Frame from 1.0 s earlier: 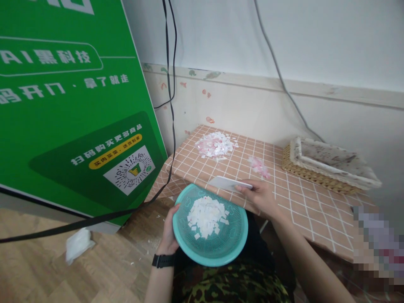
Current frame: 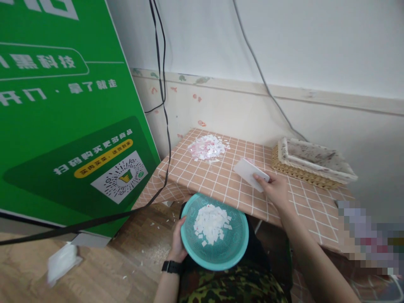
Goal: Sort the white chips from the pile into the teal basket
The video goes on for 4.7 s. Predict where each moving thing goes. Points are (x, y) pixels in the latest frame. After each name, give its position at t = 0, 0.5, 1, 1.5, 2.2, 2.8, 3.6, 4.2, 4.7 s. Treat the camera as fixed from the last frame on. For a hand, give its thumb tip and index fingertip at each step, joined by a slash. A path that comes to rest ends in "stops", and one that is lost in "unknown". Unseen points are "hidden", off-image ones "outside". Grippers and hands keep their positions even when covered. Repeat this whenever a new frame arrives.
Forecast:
white scraper card: (251, 174) (227, 159) (221, 153) (219, 155) (220, 156) (218, 159) (223, 154) (222, 156) (215, 159)
right hand: (255, 176)/(254, 175) (231, 158)/(231, 159) (227, 153)/(227, 155) (225, 153)/(225, 153) (224, 154)/(223, 153) (223, 158)/(221, 157) (228, 153)/(228, 152) (225, 154)/(225, 154) (220, 157)/(220, 158)

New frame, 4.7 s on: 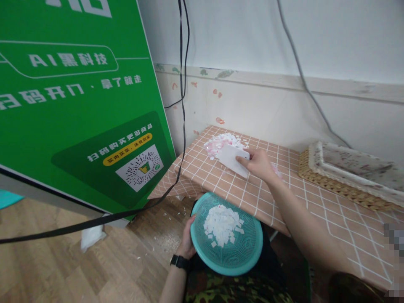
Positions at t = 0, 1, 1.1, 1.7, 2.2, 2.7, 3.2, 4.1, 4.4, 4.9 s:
teal plastic basket: (227, 234) (226, 234) (227, 234) (226, 234) (227, 235) (230, 239) (237, 241) (233, 239) (229, 238) (224, 232)
white scraper card: (234, 160) (230, 175) (231, 173) (221, 169) (215, 169) (203, 176) (219, 170) (235, 173) (207, 180) (248, 172)
left hand: (198, 216)/(203, 216) (197, 216)/(203, 215) (197, 216)/(203, 215) (197, 216)/(203, 216) (199, 216)/(206, 217) (201, 217)/(208, 217) (205, 218)/(211, 220) (204, 218)/(209, 218) (202, 218)/(208, 214) (196, 216)/(201, 215)
right hand: (239, 158)/(239, 159) (235, 175)/(233, 175) (234, 173)/(233, 174) (225, 174)/(223, 172) (219, 175)/(217, 171) (214, 186)/(209, 178) (229, 175)/(225, 174) (243, 176)/(238, 173) (216, 194)/(207, 181) (256, 182)/(251, 173)

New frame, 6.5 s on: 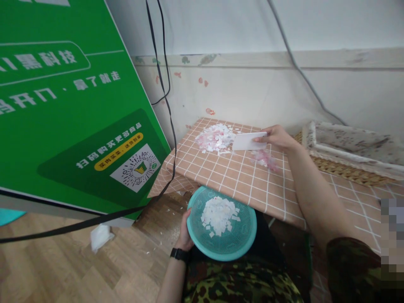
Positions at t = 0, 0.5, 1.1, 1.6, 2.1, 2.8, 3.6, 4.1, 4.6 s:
white scraper card: (249, 140) (248, 143) (242, 143) (236, 146) (249, 145) (240, 158) (255, 157) (230, 164) (268, 159)

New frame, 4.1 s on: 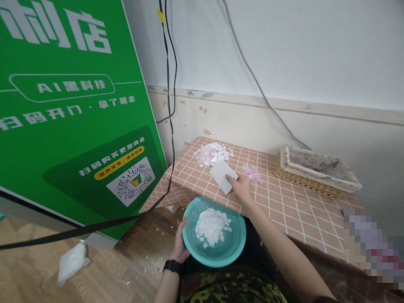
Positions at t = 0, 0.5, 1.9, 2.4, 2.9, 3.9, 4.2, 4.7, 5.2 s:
teal plastic basket: (214, 231) (215, 232) (228, 243) (244, 256) (249, 255) (247, 243) (244, 242) stops
white scraper card: (223, 176) (255, 173) (241, 173) (239, 175) (234, 164) (235, 160) (232, 161) (229, 162) (232, 160)
left hand: (189, 220)/(195, 219) (189, 220)/(194, 218) (203, 221)/(212, 223) (219, 232)/(226, 229) (225, 233)/(232, 228) (222, 223)/(229, 221) (219, 222)/(225, 216) stops
right hand: (227, 176)/(226, 176) (257, 172)/(258, 171) (246, 175)/(247, 178) (245, 183)/(246, 184) (240, 171)/(239, 174) (242, 163)/(243, 167) (238, 162)/(241, 167) (235, 163)/(236, 166) (238, 161)/(240, 163)

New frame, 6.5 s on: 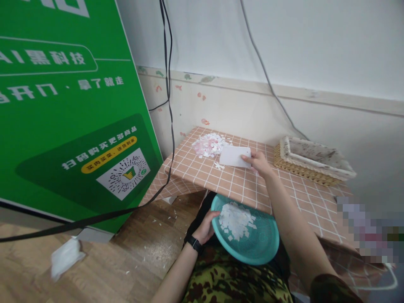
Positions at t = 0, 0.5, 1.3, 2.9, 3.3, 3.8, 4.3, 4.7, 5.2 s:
teal plastic basket: (245, 228) (243, 228) (214, 222) (209, 224) (210, 224) (212, 225) (237, 238) (243, 236) (242, 234)
white scraper card: (235, 157) (233, 158) (230, 166) (236, 179) (233, 177) (237, 171) (232, 162) (228, 155) (223, 154)
left hand: (220, 212)/(226, 209) (216, 211)/(223, 210) (187, 206)/(192, 204) (182, 210)/(189, 204) (182, 209)/(190, 205) (184, 211)/(191, 208) (208, 216)/(214, 218) (213, 214)/(222, 216) (211, 212)/(220, 215)
right hand: (241, 157)/(240, 158) (241, 161)/(239, 161) (237, 169)/(237, 174) (244, 180)/(247, 177) (242, 180)/(244, 177) (245, 177)/(247, 171) unknown

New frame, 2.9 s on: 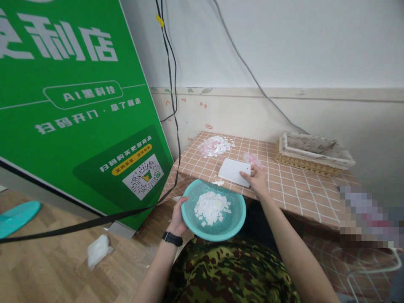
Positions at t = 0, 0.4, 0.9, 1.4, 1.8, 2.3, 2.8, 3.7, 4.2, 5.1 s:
teal plastic basket: (213, 210) (214, 210) (215, 211) (239, 223) (244, 221) (242, 220) stops
white scraper card: (235, 173) (233, 171) (237, 166) (232, 158) (229, 153) (224, 152) (224, 154) (223, 156) (227, 158) (222, 155)
left hand: (190, 199)/(196, 195) (190, 198)/(196, 195) (192, 200)/(197, 198) (212, 206)/(218, 208) (217, 203)/(225, 205) stops

